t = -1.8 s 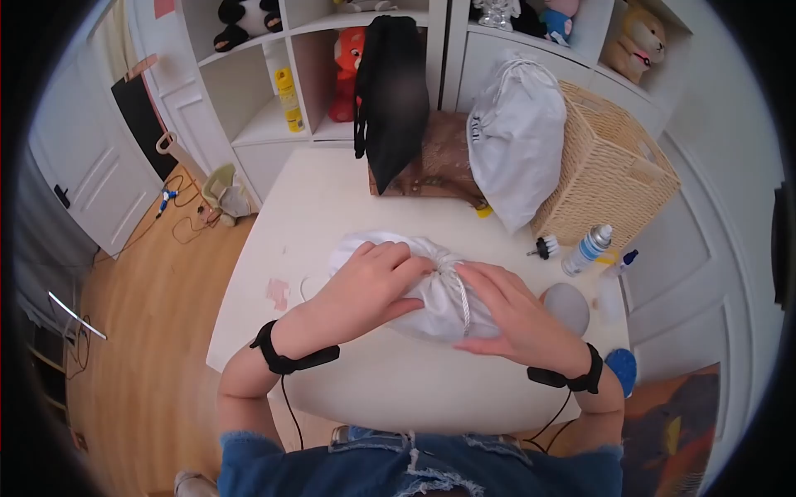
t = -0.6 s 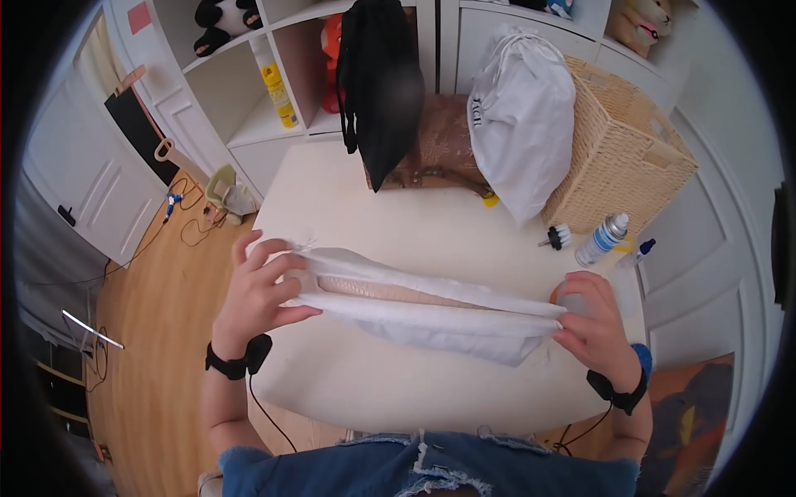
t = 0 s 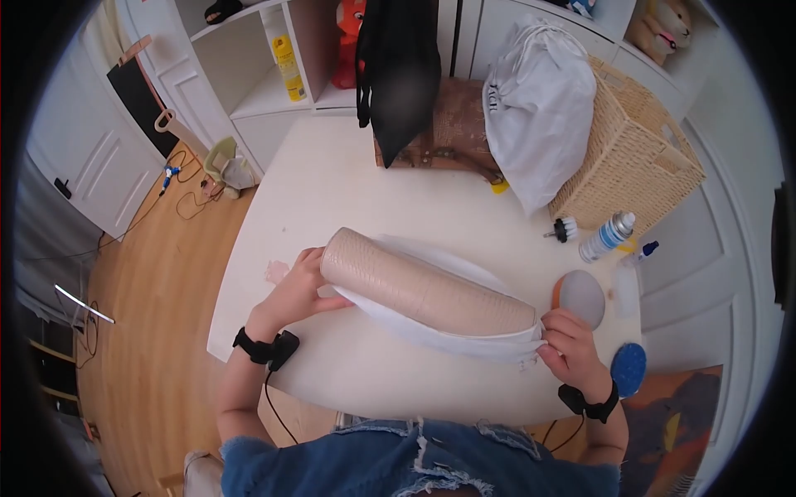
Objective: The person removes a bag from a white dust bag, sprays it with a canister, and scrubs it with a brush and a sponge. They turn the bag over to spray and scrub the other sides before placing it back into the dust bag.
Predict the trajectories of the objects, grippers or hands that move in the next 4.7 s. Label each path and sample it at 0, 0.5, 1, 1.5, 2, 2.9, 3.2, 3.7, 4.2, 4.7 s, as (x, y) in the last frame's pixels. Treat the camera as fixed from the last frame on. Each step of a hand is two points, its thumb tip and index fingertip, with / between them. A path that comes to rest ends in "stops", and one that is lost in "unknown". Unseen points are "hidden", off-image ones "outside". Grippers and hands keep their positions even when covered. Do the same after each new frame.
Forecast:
white satin dust bag: (429, 333) (411, 329) (407, 325) (413, 330) (305, 232) (310, 213) stops
pink leather handbag with gold clasp: (429, 290) (430, 286) (429, 268) (498, 309) (525, 307) (467, 285) (466, 289) (460, 296) (459, 300) (455, 303)
left hand: (352, 303)/(354, 276) (344, 303)/(349, 289) (336, 292)/(332, 252) (408, 299)/(420, 276) (281, 254)/(280, 256) (418, 244)/(408, 223) (413, 250)/(409, 219) (396, 240)/(407, 242) (382, 227)/(393, 235) (411, 280)/(420, 250)
right hand: (531, 355)/(546, 344) (548, 351)/(551, 339) (481, 306)/(489, 270) (545, 367)/(550, 313) (564, 345)/(561, 313) (507, 279)/(498, 257) (530, 309)/(544, 275) (530, 302)/(531, 270) (523, 311)/(527, 279) (455, 338)/(481, 330)

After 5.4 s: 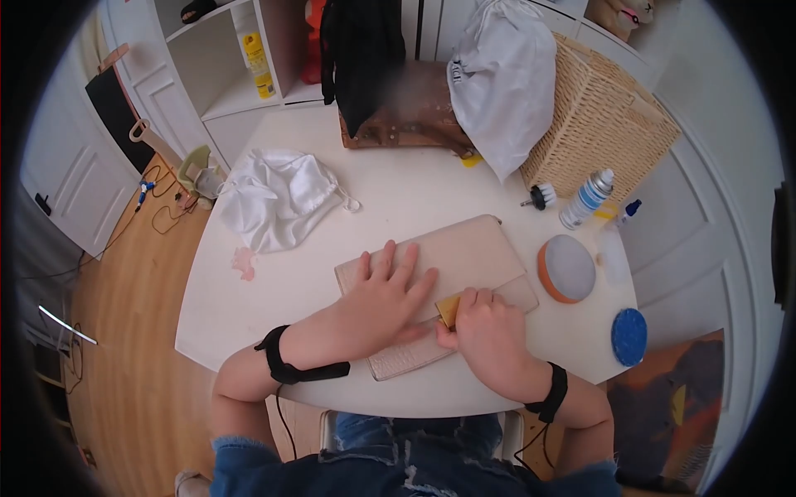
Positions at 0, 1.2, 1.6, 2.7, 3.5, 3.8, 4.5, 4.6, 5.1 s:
pink leather handbag with gold clasp: (438, 288) (430, 264) (422, 285) (412, 283) (415, 283) (413, 283) (405, 279) (415, 278) (422, 283)
blue and silver spray can: (587, 199) (587, 199) (587, 199) (434, 236) (452, 231) (419, 215) (437, 227) (470, 221) (599, 197)
left hand: (419, 334)/(423, 269) (341, 189)/(358, 193) (356, 194)/(372, 197) stops
right hand: (440, 328)/(470, 316) (434, 333)/(475, 319) (478, 326)/(499, 314) (444, 256)/(411, 227) (458, 248)/(426, 241) (429, 232)/(399, 227) (449, 244)/(414, 234) (477, 240)/(453, 204) (592, 179)/(619, 168)

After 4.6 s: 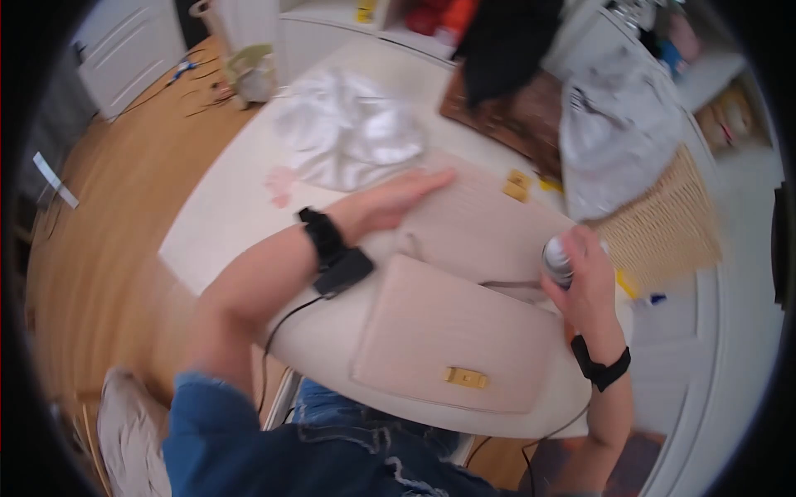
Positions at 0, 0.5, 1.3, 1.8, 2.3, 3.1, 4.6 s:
pink leather handbag with gold clasp: (470, 282) (466, 289) (467, 290) (471, 289) (472, 288) (454, 291) (476, 287)
blue and silver spray can: (562, 258) (642, 278) (633, 277) stops
round black brush with white bristles: (593, 250) (593, 250) (591, 249) (564, 256) (529, 264) (522, 269) (517, 230)
left hand: (452, 173)/(461, 187) (453, 171)/(461, 182) (456, 170)/(461, 184) (456, 168)/(465, 184) (454, 168)/(459, 181) (448, 168)/(455, 183) (526, 256)/(555, 243)
right hand: (550, 274)/(556, 235) (644, 260)/(666, 261) (598, 257)/(602, 241) (588, 253)/(587, 245) (533, 280)/(542, 262) (535, 280)/(543, 272) (540, 306)/(540, 292)

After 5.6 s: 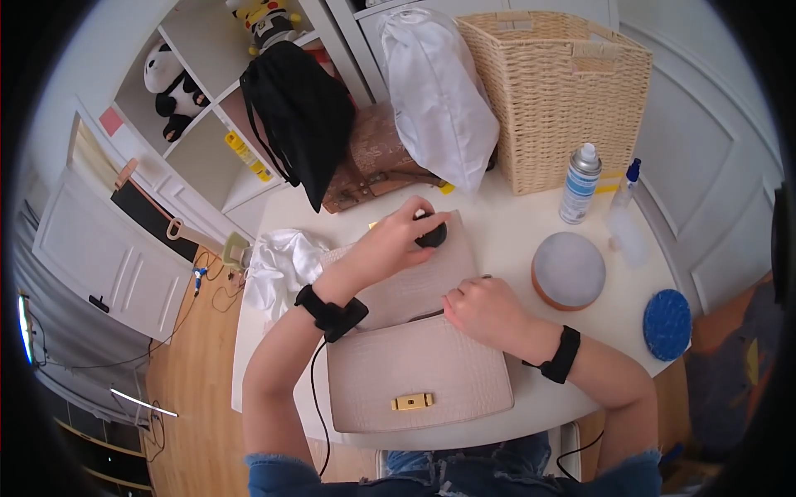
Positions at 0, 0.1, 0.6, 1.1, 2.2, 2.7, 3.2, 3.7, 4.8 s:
round black brush with white bristles: (430, 231) (433, 267) (391, 273) (413, 297) (368, 311) (351, 313) (351, 318) (344, 318) (392, 307)
left hand: (426, 255)/(444, 219) (427, 277)/(452, 245) (388, 291)/(410, 259) (404, 315)/(434, 293) (363, 323)/(381, 295) (348, 324)/(363, 296) (349, 336)/(366, 310) (340, 331)/(359, 306) (387, 316)/(407, 290)
right hand: (457, 308)/(464, 308) (456, 308)/(463, 309) (455, 308)/(463, 308) (450, 303)/(457, 297) (451, 301)/(458, 298) (451, 301)/(459, 298) (452, 301)/(458, 298) (452, 300)/(459, 298) (447, 300)/(450, 293)

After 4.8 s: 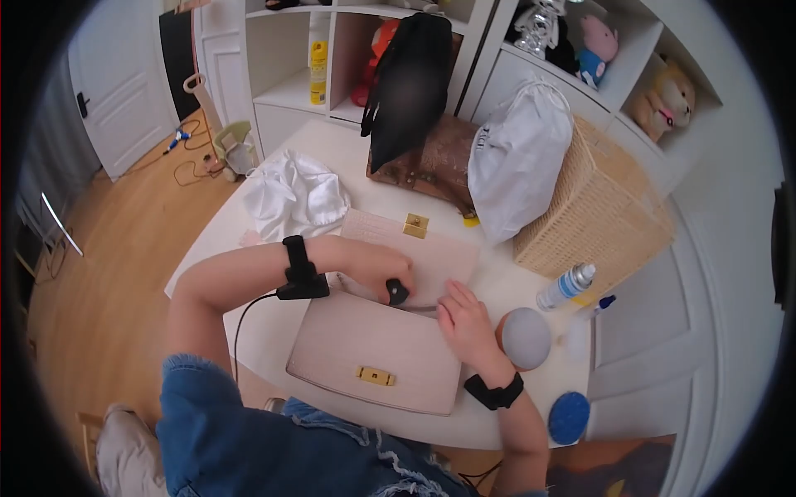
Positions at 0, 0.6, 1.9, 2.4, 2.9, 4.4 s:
round black brush with white bristles: (397, 291) (418, 286) (445, 297) (442, 296) (354, 268) (444, 296)
left hand: (388, 296)/(416, 285) (404, 297)/(432, 293) (430, 302)/(449, 297) (430, 306)/(446, 301) (342, 278)/(370, 270) (433, 302)/(453, 295)
right hand: (441, 311)/(443, 306) (440, 308)/(442, 304) (454, 308)/(455, 302) stops

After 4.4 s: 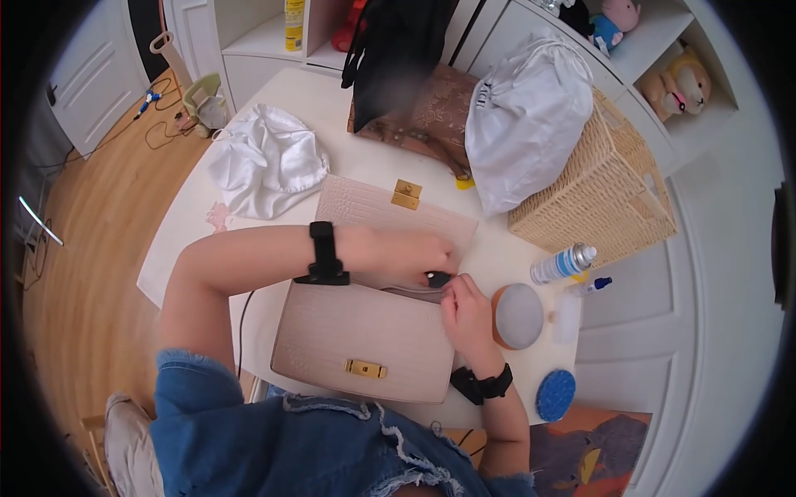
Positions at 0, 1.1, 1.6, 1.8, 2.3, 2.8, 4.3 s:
round black brush with white bristles: (438, 277) (455, 214) (432, 230) (390, 228) (373, 226) (337, 201) (426, 273)
left hand: (425, 283)/(447, 276) (439, 228)/(457, 220) (416, 248)/(433, 242) (378, 230)/(395, 220) (359, 240)/(382, 224) (324, 217)/(350, 196) (408, 283)/(432, 275)

